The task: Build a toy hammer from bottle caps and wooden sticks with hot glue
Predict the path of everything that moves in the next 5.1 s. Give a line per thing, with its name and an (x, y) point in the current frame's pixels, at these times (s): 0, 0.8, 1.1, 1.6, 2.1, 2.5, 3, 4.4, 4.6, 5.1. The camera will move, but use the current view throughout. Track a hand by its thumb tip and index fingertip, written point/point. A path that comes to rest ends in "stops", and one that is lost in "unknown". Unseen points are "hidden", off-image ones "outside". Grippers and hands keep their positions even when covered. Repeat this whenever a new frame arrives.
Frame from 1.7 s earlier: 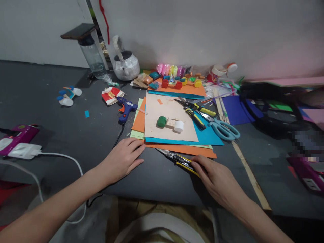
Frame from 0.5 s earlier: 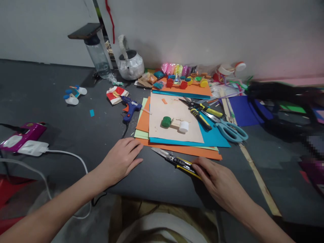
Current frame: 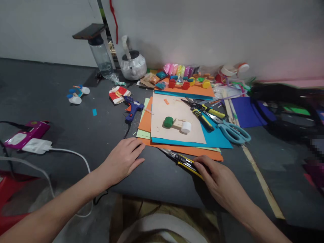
yellow and black utility knife: (183, 161) (177, 160) (175, 159) (172, 158) (171, 158) (168, 157) stops
left hand: (143, 158)/(145, 147) (138, 154)/(139, 145) (138, 154)/(140, 144) (138, 155)/(140, 145) (136, 154)/(139, 143) (136, 151)/(139, 143) (136, 146)/(140, 142) (154, 142)/(148, 136) (156, 143)/(148, 136) (154, 145)/(149, 135)
right hand: (195, 162)/(193, 166) (188, 161)/(188, 165) (184, 160)/(185, 165) (182, 159)/(182, 164) (181, 159)/(181, 163) (176, 156)/(177, 161) stops

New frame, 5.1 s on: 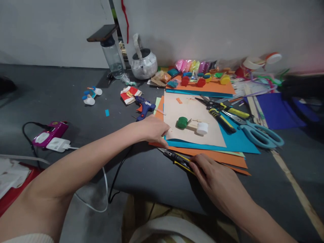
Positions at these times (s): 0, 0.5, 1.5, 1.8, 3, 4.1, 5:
yellow and black utility knife: (181, 162) (181, 161) (176, 172) (213, 168) (247, 123) (194, 106) (194, 106)
long orange paper strip: hidden hidden (206, 162) (206, 162) (220, 171) (266, 179) (311, 104)
left hand: (167, 147)/(161, 137) (167, 146)/(160, 137) (166, 143)/(160, 137) (166, 135)/(161, 136) (195, 165)/(196, 165) (202, 167)/(201, 170) (231, 145)/(228, 146)
right hand: (192, 161)/(193, 167) (191, 161)/(192, 167) (190, 170)/(189, 176) (231, 170)/(222, 172) (256, 128)/(246, 131) (224, 177)/(221, 170) (254, 100)/(231, 99)

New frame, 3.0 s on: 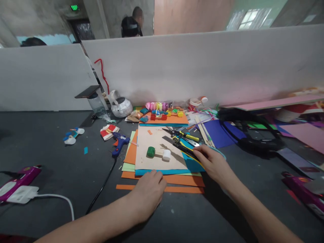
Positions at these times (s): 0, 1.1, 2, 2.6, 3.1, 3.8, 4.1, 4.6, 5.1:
yellow and black utility knife: (183, 147) (152, 138) stops
toy of green and white bottle caps on wooden sticks: (158, 154) (158, 154) (158, 154) (158, 154) (161, 160) stops
long orange paper strip: (160, 189) (169, 188) (176, 139) (154, 141) (149, 142) (159, 144) stops
left hand: (159, 190)/(161, 191) (158, 190)/(159, 193) (168, 166)/(170, 167) (161, 151)/(158, 157) (159, 153)/(156, 158) (160, 159)/(160, 158) (161, 162)/(157, 171) (162, 161)/(157, 171) (162, 161)/(157, 168)
right hand: (193, 150)/(192, 152) (175, 196)/(175, 191) (182, 131)/(169, 132) (165, 148)/(159, 142) (164, 167)/(169, 165) (163, 156)/(166, 161) stops

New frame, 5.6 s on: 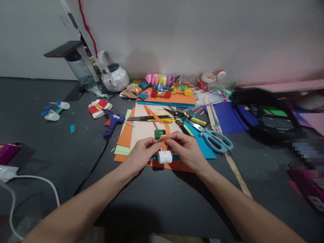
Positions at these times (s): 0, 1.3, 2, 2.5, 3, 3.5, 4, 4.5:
long orange paper strip: (166, 126) (171, 131) (170, 132) (169, 131) (166, 133) (169, 134) (166, 136) (170, 134)
left hand: (165, 142)/(160, 148) (167, 149)/(169, 145) (165, 149)/(170, 146) (167, 150)/(170, 147) (168, 150)/(171, 150) (167, 153)/(168, 150) (169, 153)/(168, 153) (168, 148)/(170, 149)
right hand: (165, 139)/(167, 143) (169, 145)/(167, 150) (169, 146)/(168, 152) (167, 147)/(166, 151) (167, 148)/(169, 151) (166, 148)/(166, 145) (169, 150)/(167, 147) (170, 149)/(168, 150)

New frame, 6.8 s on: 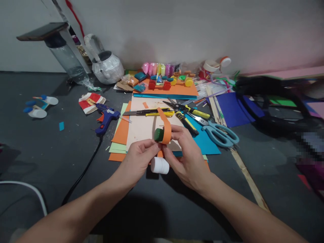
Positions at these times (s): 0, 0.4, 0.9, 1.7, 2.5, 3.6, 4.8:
toy of green and white bottle caps on wooden sticks: (160, 150) (158, 148) (159, 149) (159, 149) (160, 150) (154, 145) (156, 147)
long orange paper strip: (167, 126) (163, 125) (173, 126) (174, 123) (180, 127) (159, 122) (150, 121)
light blue scissors: (212, 129) (212, 129) (212, 129) (212, 129) (212, 129) (218, 125) (241, 170)
left hand: (166, 143)/(168, 147) (166, 145)/(165, 150) (165, 142)/(161, 152) (164, 143)/(160, 154) (167, 142)/(164, 152) (162, 134)/(160, 143) (161, 138)/(160, 146)
right hand: (165, 145)/(162, 140) (162, 147)/(164, 141) (170, 143)/(169, 144) (169, 144)/(165, 144) (173, 144)/(167, 143) (205, 115)/(205, 114) (254, 182)/(251, 165)

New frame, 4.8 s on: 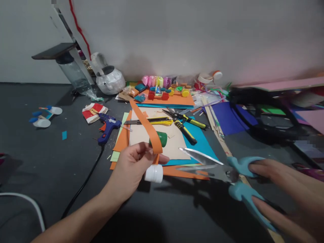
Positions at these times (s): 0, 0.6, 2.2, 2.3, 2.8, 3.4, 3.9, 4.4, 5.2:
toy of green and white bottle caps on wooden sticks: (156, 157) (156, 157) (160, 159) (161, 160) (165, 163) (165, 162) (168, 163) (166, 162) (170, 158)
long orange paper strip: (151, 131) (160, 133) (156, 117) stops
light blue scissors: (237, 178) (207, 163) (229, 146) (232, 145) (227, 145) (227, 148) stops
left hand: (161, 147)/(161, 155) (168, 155)/(162, 154) (167, 150)/(165, 159) (169, 152)/(166, 159) (167, 158)/(169, 159) (168, 161)/(168, 166) (169, 157)/(173, 168) (171, 159)/(170, 166) (165, 150)/(165, 154)
right hand: (250, 189)/(245, 172) (220, 170)/(219, 161) (235, 156)/(238, 155) (237, 154)/(242, 155) (231, 149)/(234, 150) (169, 167)/(170, 164) (174, 153)/(175, 155) (172, 154)/(172, 157) (172, 149)/(173, 149)

